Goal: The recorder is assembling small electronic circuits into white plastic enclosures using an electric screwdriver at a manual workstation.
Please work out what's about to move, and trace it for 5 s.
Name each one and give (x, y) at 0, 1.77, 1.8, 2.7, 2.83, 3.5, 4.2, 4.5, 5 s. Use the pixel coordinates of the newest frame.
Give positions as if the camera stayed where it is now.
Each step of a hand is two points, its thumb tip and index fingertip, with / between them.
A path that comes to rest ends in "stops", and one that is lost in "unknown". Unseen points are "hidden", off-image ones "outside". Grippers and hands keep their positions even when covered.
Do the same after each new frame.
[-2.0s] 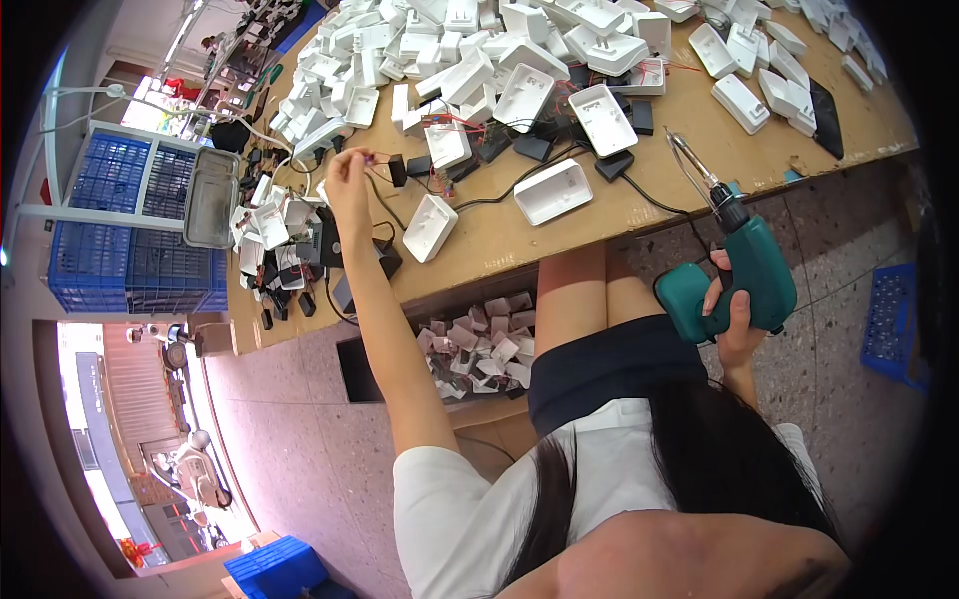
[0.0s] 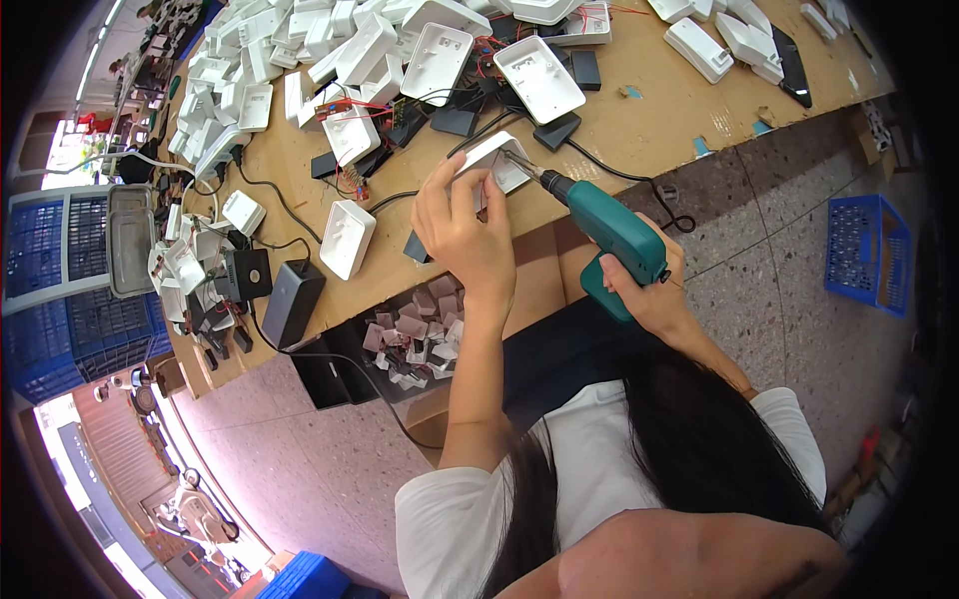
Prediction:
green soldering gun: (614, 232) (653, 274) (659, 275) (719, 312) (717, 310) (683, 269) (707, 287) (724, 299) (727, 298)
white plastic enclosure: (498, 162) (495, 183) (497, 183) (513, 181) stops
black module with wired circuit board: (417, 247) (414, 275) (416, 276) (466, 300) (509, 289) (495, 276) (482, 265) hidden hidden
left hand: (486, 181)/(480, 178) (488, 206)/(481, 201) (490, 207)/(482, 202) (489, 267)/(472, 265) (534, 252)/(525, 251) (539, 191)/(534, 191) (573, 263)/(543, 237) (545, 257)/(540, 218) (543, 232)/(561, 218)
right hand: (597, 260)/(602, 235) (629, 306)/(627, 284) (633, 308)/(630, 284) (693, 345)/(689, 321) (691, 341)/(688, 317) (661, 301)/(663, 286) (682, 319)/(678, 299) (698, 328)/(693, 307) (703, 327)/(702, 307)

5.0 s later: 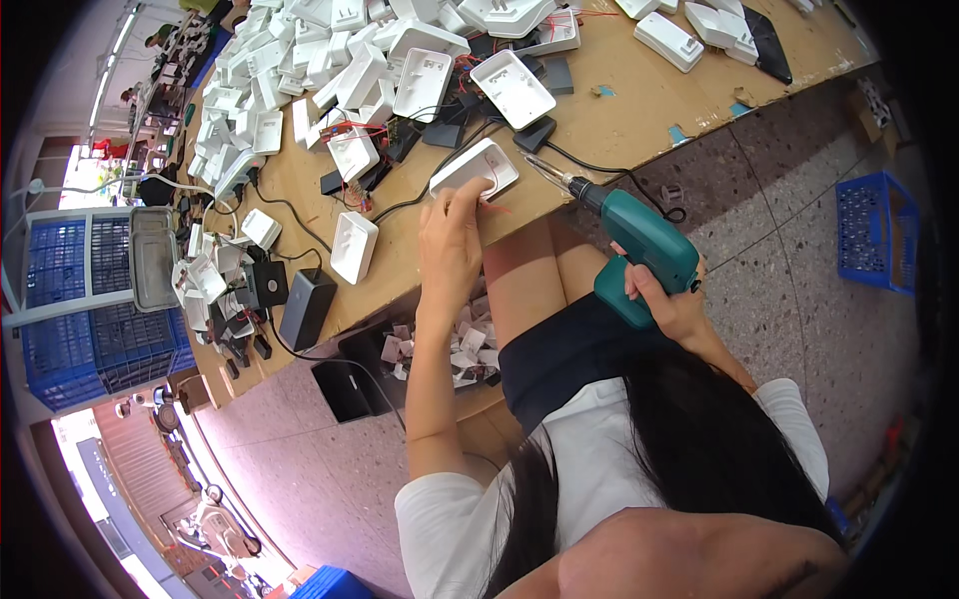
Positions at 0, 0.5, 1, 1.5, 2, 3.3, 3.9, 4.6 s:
green soldering gun: (647, 240) (651, 242) (649, 246) (651, 243) (642, 241) (623, 252) (616, 242) (552, 224)
white plastic enclosure: (475, 171) (475, 171) (475, 171) (462, 152) (479, 149) (482, 167) (467, 163) (469, 162)
black module with wired circuit board: hidden hidden hidden (426, 169) (406, 204) (409, 222) (407, 233) (405, 246)
left hand: (468, 200)/(482, 187) (498, 226)/(496, 217) (426, 181)/(422, 188) (468, 173)/(470, 168) (481, 158)/(474, 161) (471, 184)/(466, 178) (470, 182)/(468, 174) (450, 183)/(441, 181)
right hand: (624, 269)/(624, 251) (628, 272)/(628, 257) (625, 276)/(626, 262) (628, 274)/(627, 254) (619, 270)/(619, 252) (600, 280)/(600, 267) (593, 271)/(593, 257) (536, 255)/(543, 245)

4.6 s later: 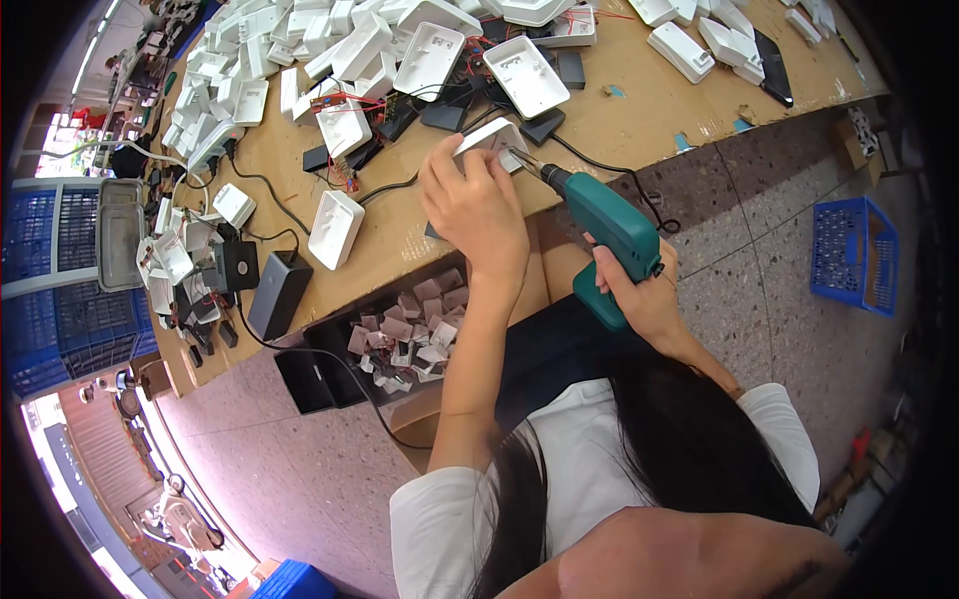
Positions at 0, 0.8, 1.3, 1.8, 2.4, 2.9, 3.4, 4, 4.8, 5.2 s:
green soldering gun: (610, 222) (600, 205) (593, 209) (588, 215) (593, 225) (607, 233) (656, 254) (656, 354) (705, 314) (727, 294)
white plastic enclosure: (493, 145) (495, 143) (494, 143) (495, 145) (497, 144) (498, 143) (496, 147) (364, 169) (210, 239) (210, 239)
black module with wired circuit board: (432, 231) (431, 222) (428, 223) (426, 227) (429, 232) (434, 237) (434, 247) (258, 322) hidden hidden
left hand: (493, 163)/(484, 159) (487, 149)/(477, 150) (484, 150)/(477, 151) (482, 157)/(473, 155) (485, 161)/(479, 157) (489, 162)/(481, 159) (494, 171)/(485, 166) (282, 297)/(230, 262) (269, 194)/(243, 193) (224, 175)/(227, 168)
right hand: (590, 254)/(596, 244) (580, 234)/(586, 224) (576, 239)/(586, 229) (569, 246)/(584, 242) (575, 254)/(585, 244) (588, 264)/(596, 249) (628, 286)/(625, 269) (622, 391)/(609, 347) unknown

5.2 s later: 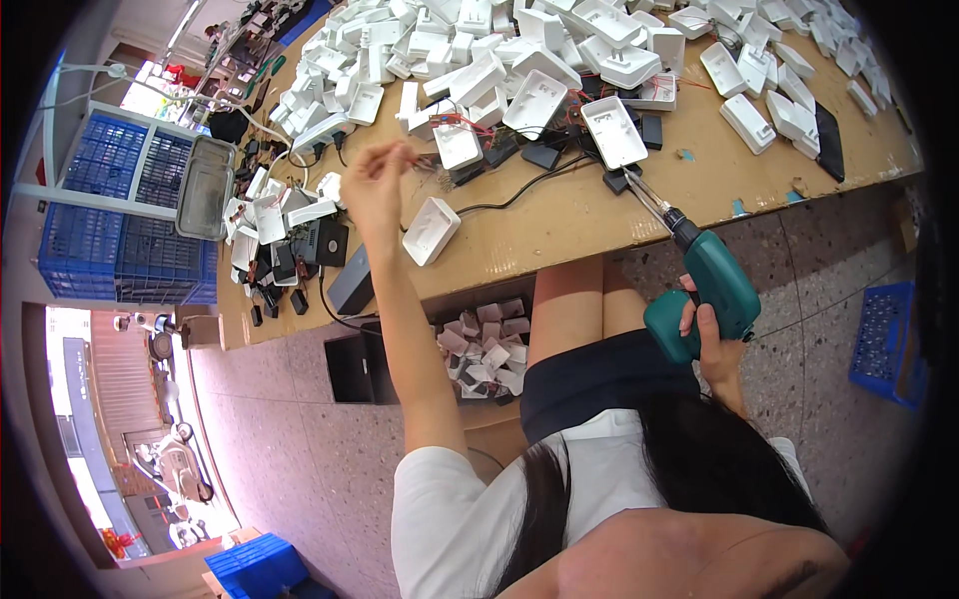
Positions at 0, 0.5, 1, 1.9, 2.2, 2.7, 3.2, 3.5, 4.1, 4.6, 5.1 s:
green soldering gun: (719, 280) (727, 285) (736, 284) (685, 280) (642, 275) (623, 251) (620, 247) (619, 247) (612, 250) stops
white plastic enclosure: (430, 231) (430, 231) (514, 214) (564, 200) (547, 202) (551, 195) (551, 197) stops
black module with wired circuit board: (424, 165) (391, 258) (432, 259) (463, 240) (455, 265) (467, 267) stops
left hand: (408, 150)/(407, 147) (380, 212)/(378, 210) (521, 204)/(524, 200) (570, 225)/(562, 225) (547, 211)/(543, 212) (551, 198)/(545, 200) (549, 200)/(544, 201) stops
right hand: (699, 305)/(688, 280) (710, 308)/(697, 281) (718, 307)/(705, 282) (666, 297)/(667, 282) (628, 293)/(634, 275) (610, 270)/(618, 254) (606, 265)/(614, 252) (604, 265)/(612, 252) (600, 266)/(609, 257) (599, 267)/(608, 258) (604, 274)/(610, 258)

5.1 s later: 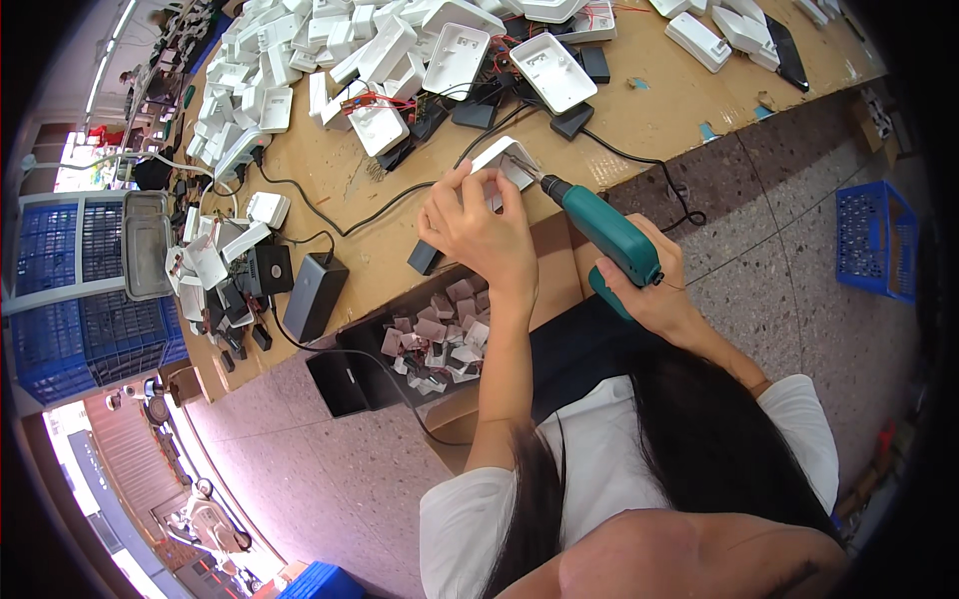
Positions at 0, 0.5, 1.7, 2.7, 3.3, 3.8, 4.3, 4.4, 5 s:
green soldering gun: (611, 234) (652, 250) (735, 271) (771, 251) (742, 230) (716, 218) (716, 220) (715, 221) (664, 203)
black module with wired circuit board: (424, 258) (428, 261) (445, 257) hidden (485, 260) (473, 245) (468, 252) (471, 241) (460, 237)
left hand: (499, 177)/(492, 178) (505, 181)/(496, 182) (473, 235)/(449, 257) (495, 223)/(479, 229) (574, 175)/(570, 172) (560, 160)/(541, 154) (554, 168)/(543, 165) (568, 167)/(558, 168) (544, 155)/(537, 161)
right hand: (600, 260)/(605, 236) (630, 280)/(635, 255) (708, 298)/(704, 270) (750, 280)/(739, 245) (721, 256)/(711, 234) (696, 249)/(695, 227) (695, 250)/(693, 228) (693, 252)/(689, 230) (651, 235)/(656, 212)

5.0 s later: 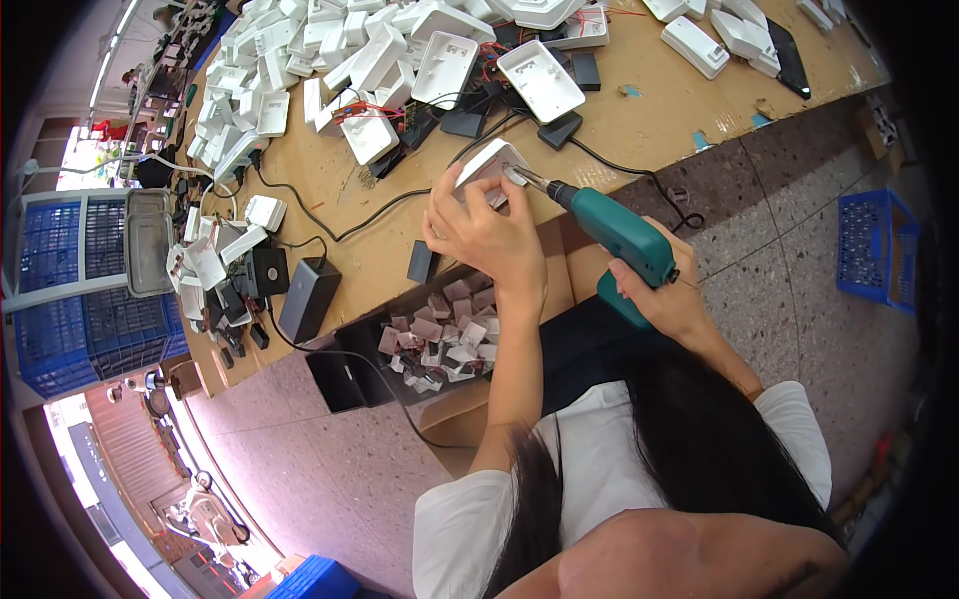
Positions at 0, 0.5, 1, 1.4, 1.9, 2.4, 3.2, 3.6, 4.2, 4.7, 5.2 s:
green soldering gun: (622, 234) (603, 229) (597, 232) (587, 236) (578, 244) (583, 254) (705, 331) (697, 380) (796, 317) (801, 278) (784, 274)
white plastic enclosure: (491, 171) (494, 168) (493, 168) (493, 169) (493, 168) (490, 167) (488, 183) (333, 194) hidden hidden hidden
white plastic enclosure: (369, 135) (369, 135) (369, 135) (369, 135) (369, 135) (369, 135) (369, 135) (369, 135) (360, 139) (305, 207) (482, 213)
black module with wired circuit board: (423, 262) (415, 262) (412, 265) (407, 268) (400, 274) (391, 282) (358, 349) (299, 384) hidden hidden hidden
black module with wired circuit board: hidden hidden hidden hidden hidden hidden hidden hidden hidden (349, 180) (390, 183)
left hand: (504, 181)/(496, 188) (495, 183)/(489, 188) (492, 186)/(486, 192) (485, 187)/(477, 193) (478, 195)/(472, 199) (464, 203)/(457, 209) (469, 275)/(409, 249) (262, 334)/(229, 295) (292, 165)/(283, 176) (246, 246)/(242, 250) (426, 228)/(429, 209)
right hand: (606, 266)/(613, 243) (593, 254)/(593, 227) (586, 256)/(588, 233) (575, 265)/(580, 241) (562, 275)/(574, 265) (563, 287)/(567, 273) (677, 365)/(656, 328) (664, 413)/(643, 366) (770, 355)/(746, 307) (782, 310)/(760, 271) (762, 304)/(740, 267)

